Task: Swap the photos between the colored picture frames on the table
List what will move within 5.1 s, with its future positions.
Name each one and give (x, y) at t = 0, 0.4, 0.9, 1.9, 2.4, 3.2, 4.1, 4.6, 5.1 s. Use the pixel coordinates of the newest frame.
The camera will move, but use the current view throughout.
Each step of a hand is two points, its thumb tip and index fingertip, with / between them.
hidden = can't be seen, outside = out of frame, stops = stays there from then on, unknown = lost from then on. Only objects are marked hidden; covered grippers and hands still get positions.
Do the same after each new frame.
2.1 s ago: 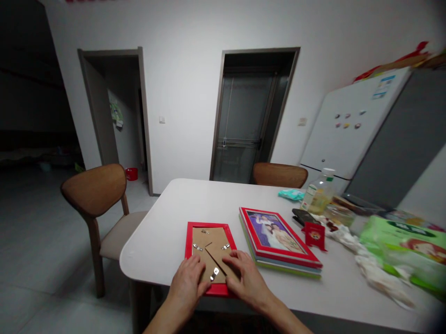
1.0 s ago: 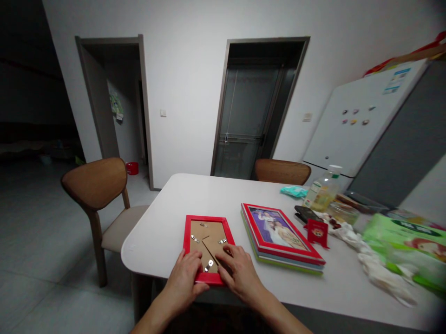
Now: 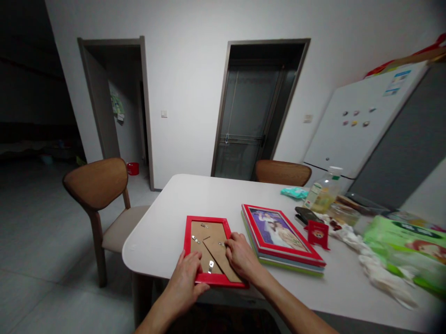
red picture frame (red-dress couple): (210, 250) (209, 250) (209, 252) (212, 260) (215, 260) (280, 219) (224, 202) stops
brown backing board: (210, 248) (210, 248) (209, 252) (212, 260) (215, 260) hidden hidden hidden hidden
photo of couple with red dress: hidden hidden hidden hidden hidden (278, 218) (223, 201) stops
red picture frame with purple wedding photo: (278, 231) (278, 231) (278, 231) (278, 231) (278, 231) (278, 231) (223, 216) (220, 205) (220, 205)
light blue picture frame: (282, 262) (282, 262) (282, 262) (282, 262) (282, 262) (282, 262) (223, 225) stops
green picture frame: (282, 267) (282, 267) (282, 267) (282, 267) (282, 267) (282, 267) (224, 228) stops
left hand: (205, 286)/(207, 265) (204, 288)/(207, 270) (203, 292)/(205, 271) (200, 305)/(205, 274) (214, 307)/(221, 285) (268, 235)/(259, 222) (204, 225)/(204, 207) (218, 202)/(203, 181) (227, 200)/(221, 197)
right hand: (228, 246)/(226, 249) (200, 243)/(196, 244) (200, 238)/(195, 240) (209, 229)/(207, 231) (224, 224)/(221, 226) (292, 219)/(287, 212) (241, 210)/(235, 209) (230, 201)/(239, 180) (233, 200)/(228, 195)

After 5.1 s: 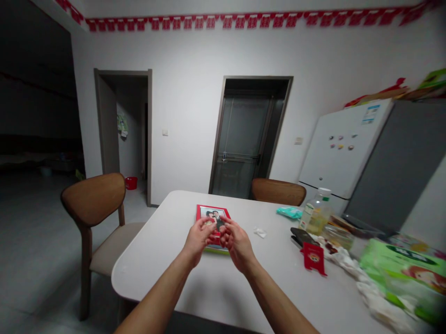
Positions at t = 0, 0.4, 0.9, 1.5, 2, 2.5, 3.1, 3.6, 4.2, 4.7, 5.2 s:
red picture frame (red-dress couple): (214, 222) (214, 222) (216, 223) (232, 288) (226, 297) (226, 297) (224, 297) (222, 296) (220, 287) (220, 288) (221, 293)
brown backing board: hidden hidden hidden (231, 283) (227, 293) (226, 295) (223, 293) (221, 293) (218, 283) (220, 284) (218, 276)
left hand: (218, 220)/(214, 216) (199, 196)/(209, 221) (210, 239)/(209, 246) outside/(245, 301) outside/(249, 329) outside/(214, 312) outside/(212, 316) outside/(213, 320) outside/(208, 311) outside/(208, 301) (205, 293)/(202, 265)
right hand: (225, 220)/(221, 215) (224, 197)/(221, 220) (215, 245)/(213, 238) (254, 256)/(247, 243) (247, 281)/(239, 261) (247, 289)/(235, 276) (220, 262)/(218, 263) (209, 276)/(207, 272) (225, 312)/(214, 300) (221, 299)/(219, 280) (224, 285)/(219, 266)

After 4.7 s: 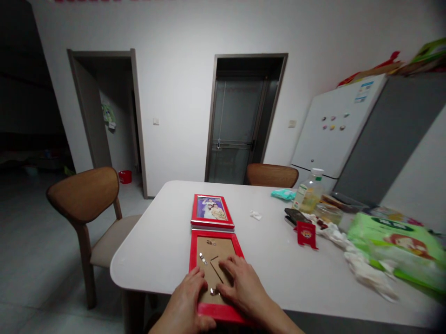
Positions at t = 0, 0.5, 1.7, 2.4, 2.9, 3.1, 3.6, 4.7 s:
brown backing board: (219, 269) (216, 262) (155, 260) stops
photo of couple with red dress: hidden hidden (223, 265) (186, 260) (191, 267) (192, 267) (189, 260) (226, 266)
left hand: (210, 327)/(208, 285) (205, 278)/(201, 252) (209, 295)/(209, 265) (172, 263)/(164, 245) (173, 289)/(173, 262) (178, 303)/(185, 268) (180, 286)/(192, 261) (212, 311)/(215, 279)
right hand: (221, 281)/(218, 264) (223, 268)/(218, 251) (244, 253)/(243, 236) (245, 253)/(244, 237) (246, 259)/(244, 248) (245, 258)/(242, 248) (204, 250)/(203, 235) (239, 254)/(228, 243)

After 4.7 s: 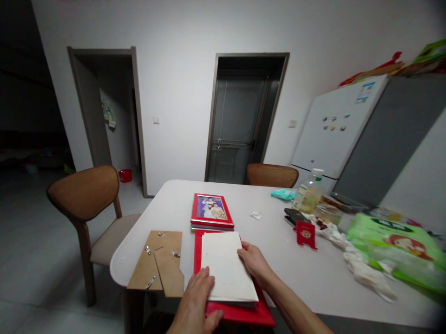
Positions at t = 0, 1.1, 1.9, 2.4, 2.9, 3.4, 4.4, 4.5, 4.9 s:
brown backing board: (158, 261) (158, 261) (158, 261) (158, 261) (154, 259) (218, 272) (222, 269) (224, 270) (225, 272)
left hand: (211, 311)/(214, 279) (226, 316)/(227, 288) (214, 325)/(225, 297) (189, 304)/(193, 283) (149, 285)/(150, 266) (213, 310)/(214, 283) (221, 329)/(215, 304) (222, 327)/(216, 302) (219, 323)/(216, 295)
right hand: (239, 254)/(228, 243) (238, 258)/(238, 248) (235, 259)/(233, 251) (208, 268)/(204, 265) (160, 285)/(163, 259) (245, 297)/(230, 277) (233, 291)/(224, 283) (230, 297)/(222, 295) (228, 324)/(221, 306)

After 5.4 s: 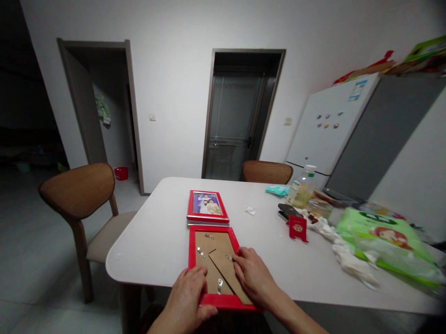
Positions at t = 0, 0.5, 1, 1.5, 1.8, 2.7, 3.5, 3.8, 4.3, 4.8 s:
red picture frame (red-dress couple): (218, 264) (217, 264) (217, 266) (216, 264) (215, 268) (206, 256) (215, 264) stops
photo of couple with red dress: hidden hidden hidden hidden hidden (207, 255) (215, 261) stops
left hand: (213, 316)/(209, 287) (212, 315)/(210, 286) (212, 315)/(211, 280) (210, 317)/(206, 274) (221, 313)/(221, 288) (196, 280)/(184, 261) (194, 309)/(190, 272) (195, 308)/(190, 268) (197, 314)/(195, 268) (195, 312)/(196, 269)
right hand: (235, 261)/(233, 266) (213, 256)/(207, 257) (206, 254)/(201, 255) (210, 231)/(212, 234) (216, 234)/(214, 238) (228, 251)/(232, 236) (235, 252)/(229, 243) (233, 256)/(229, 246) (232, 256)/(229, 244) (231, 253)/(228, 241)

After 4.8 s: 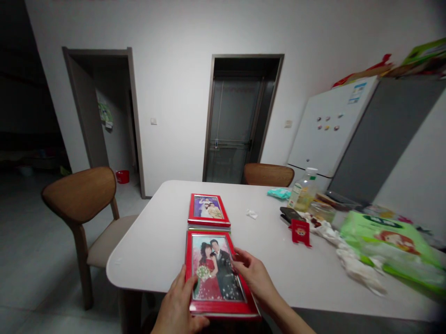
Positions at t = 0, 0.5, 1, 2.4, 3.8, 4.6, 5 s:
red picture frame (red-dress couple): (217, 269) (230, 281) (284, 268) (275, 252) stops
photo of couple with red dress: (217, 267) (230, 279) (283, 266) (275, 251) stops
red picture frame with purple wedding photo: (208, 208) (208, 208) (208, 208) (214, 251) (205, 265) (213, 269) (212, 269)
left hand: (197, 320)/(197, 276) outside/(217, 291) (284, 317)/(271, 272) (192, 280)/(188, 263) (188, 279)/(182, 256) (211, 326)/(202, 271) (206, 329)/(200, 271)
right hand: (233, 259)/(230, 246) (254, 281)/(246, 261) (298, 260)/(293, 253) (242, 267)/(240, 255) (220, 324)/(208, 278) (229, 270)/(222, 261) (225, 259)/(221, 258)

